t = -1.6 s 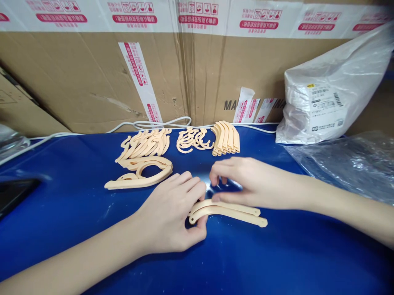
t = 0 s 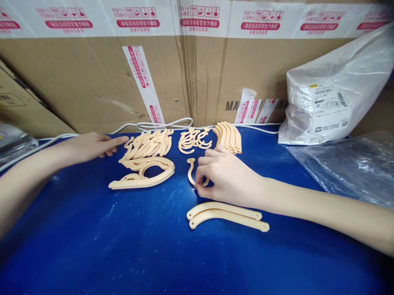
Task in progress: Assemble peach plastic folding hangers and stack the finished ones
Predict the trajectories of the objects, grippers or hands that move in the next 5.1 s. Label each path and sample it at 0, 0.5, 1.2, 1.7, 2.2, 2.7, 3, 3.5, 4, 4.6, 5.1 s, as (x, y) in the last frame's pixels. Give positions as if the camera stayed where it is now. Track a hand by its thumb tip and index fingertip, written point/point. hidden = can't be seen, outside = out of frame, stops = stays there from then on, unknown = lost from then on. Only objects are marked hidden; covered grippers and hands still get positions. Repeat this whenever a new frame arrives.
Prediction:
peach notched hanger end piece: hidden hidden (131, 148) (144, 133) (219, 176) (228, 181) (241, 165) (235, 172) (239, 173) stops
peach notched hanger end piece: hidden hidden (134, 144) (147, 127) (217, 173) (226, 176) (203, 152) (203, 161) (233, 174) stops
left hand: (134, 138)/(119, 152) (141, 147)/(124, 157) (136, 142)/(125, 148) (151, 139)/(141, 142) (219, 185)/(210, 190) (227, 186)/(218, 192) (204, 153)/(201, 167) (209, 159)/(201, 172) (226, 184)/(216, 186) (227, 197)/(227, 184) (229, 204)/(226, 181)
right hand: (201, 184)/(202, 187) (194, 185)/(200, 187) (191, 188)/(199, 187) (199, 157)/(201, 153) (237, 163)/(236, 171) (245, 161)/(251, 172) (258, 152)/(264, 166) (250, 160)/(259, 169) (249, 176)/(245, 166) (248, 169)/(245, 166) (244, 169)/(240, 165)

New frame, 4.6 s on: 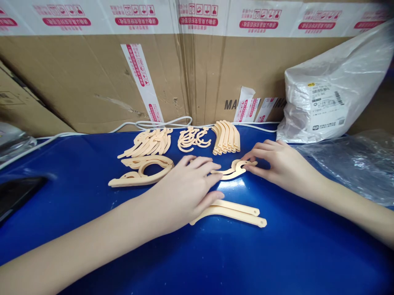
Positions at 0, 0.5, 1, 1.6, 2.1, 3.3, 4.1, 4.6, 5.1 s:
peach curved hanger arm: (227, 213) (227, 213) (227, 213) (227, 213) (227, 213) (227, 213) (227, 213) (227, 213) (233, 229)
peach hanger hook: (188, 177) (188, 177) (188, 177) (189, 178) (192, 190) (216, 192) (221, 190) (251, 172) (254, 175)
left hand: (224, 192)/(225, 180) (227, 198)/(224, 177) (199, 185)/(202, 177) (188, 187)/(191, 186) (196, 216)/(199, 207) (196, 215)/(202, 214) (192, 216)/(207, 207) (204, 222)/(201, 207) (203, 227)/(200, 225)
right hand: (245, 166)/(243, 163) (241, 166)/(238, 162) (244, 170)/(237, 168) (234, 186)/(229, 187) (242, 185)/(227, 176) (238, 210)/(241, 204) (233, 210)/(246, 219) (240, 181)/(241, 191) (242, 179)/(244, 198)

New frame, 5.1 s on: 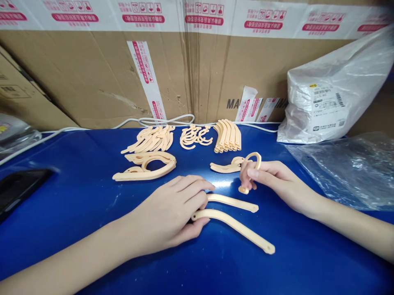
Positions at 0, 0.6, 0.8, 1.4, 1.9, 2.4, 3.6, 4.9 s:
peach curved hanger arm: (233, 222) (169, 201) (174, 196) (168, 195) (178, 194) (172, 195) (187, 204) (193, 189)
peach hanger hook: (256, 167) (243, 168) (242, 168) (241, 169) (237, 166) (228, 167) (230, 162) (232, 162)
left hand: (206, 216)/(203, 215) (183, 159)/(190, 175) (201, 189)/(195, 194) (202, 196)/(187, 205) (199, 205)/(204, 209) (197, 197)/(188, 209) (213, 219)/(214, 203) (202, 195)/(214, 184)
right hand: (244, 172)/(245, 191) (236, 182)/(231, 176) (235, 184)/(227, 174) (236, 185)/(237, 175) (228, 179)/(231, 164) (221, 177)/(220, 162) (226, 173)/(220, 171) (226, 178)/(220, 175)

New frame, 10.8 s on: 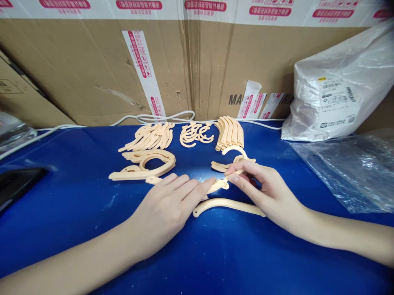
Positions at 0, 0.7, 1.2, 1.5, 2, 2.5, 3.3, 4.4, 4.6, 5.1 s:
peach curved hanger arm: (187, 189) (196, 216) (186, 200) (185, 203) (185, 203) (187, 205) (191, 203) (183, 202) (183, 201) (189, 201)
peach curved hanger arm: (230, 204) (230, 204) (239, 191) (242, 189) (245, 190) (246, 195) (248, 196) (244, 175) (248, 174) (240, 167)
peach hanger hook: (242, 157) (226, 156) (209, 146) (212, 147) (217, 153) (220, 153) (224, 153) (230, 166) (231, 163) (232, 162)
left hand: (200, 195)/(214, 181) (225, 182)/(224, 194) (214, 165)/(210, 174) (216, 167)/(221, 172) (220, 174)/(228, 172) (220, 180)/(227, 177) (223, 180)/(224, 192) (223, 195)/(217, 196) (223, 194)/(222, 189) (226, 205)/(225, 196)
right hand: (230, 177)/(225, 179) (236, 196)/(245, 185) (234, 189)/(228, 196) (235, 182)/(227, 181) (228, 190)/(223, 188) (229, 195)/(230, 199) (231, 194)/(231, 200) (228, 195)/(228, 170) (230, 194)/(229, 174) (234, 195)/(236, 185)

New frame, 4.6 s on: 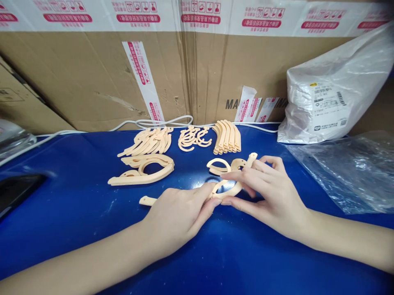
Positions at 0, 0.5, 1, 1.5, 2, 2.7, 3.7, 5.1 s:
peach curved hanger arm: (180, 206) (186, 206) (224, 208) (250, 190) (251, 186) (247, 185) (248, 184) (246, 189)
peach curved hanger arm: (242, 179) (234, 172) (240, 165) (247, 162) (247, 160) (242, 162) (248, 148) (242, 152)
peach hanger hook: (226, 168) (227, 167) (234, 171) (245, 168) (244, 166) (238, 167) (245, 153) (240, 157)
peach notched hanger end piece: (231, 170) (231, 170) (231, 170) (232, 172) (209, 179) (199, 185) (197, 185) (199, 196)
peach notched hanger end piece: (231, 166) (231, 166) (231, 166) (231, 169) (208, 173) (198, 180) (197, 176) (201, 188)
left hand: (219, 198)/(218, 193) (221, 209)/(221, 200) (228, 213)/(221, 207) (226, 207)/(233, 181) (217, 195)/(202, 195) (205, 193)/(209, 184) (209, 181)/(200, 182) (225, 199)/(203, 199)
right hand: (225, 198)/(224, 179) (228, 200)/(230, 190) (247, 173)/(239, 170) (263, 163)/(256, 167) (264, 161)/(255, 160) (245, 162)/(249, 165) (235, 191)/(235, 184) (234, 199)/(226, 188)

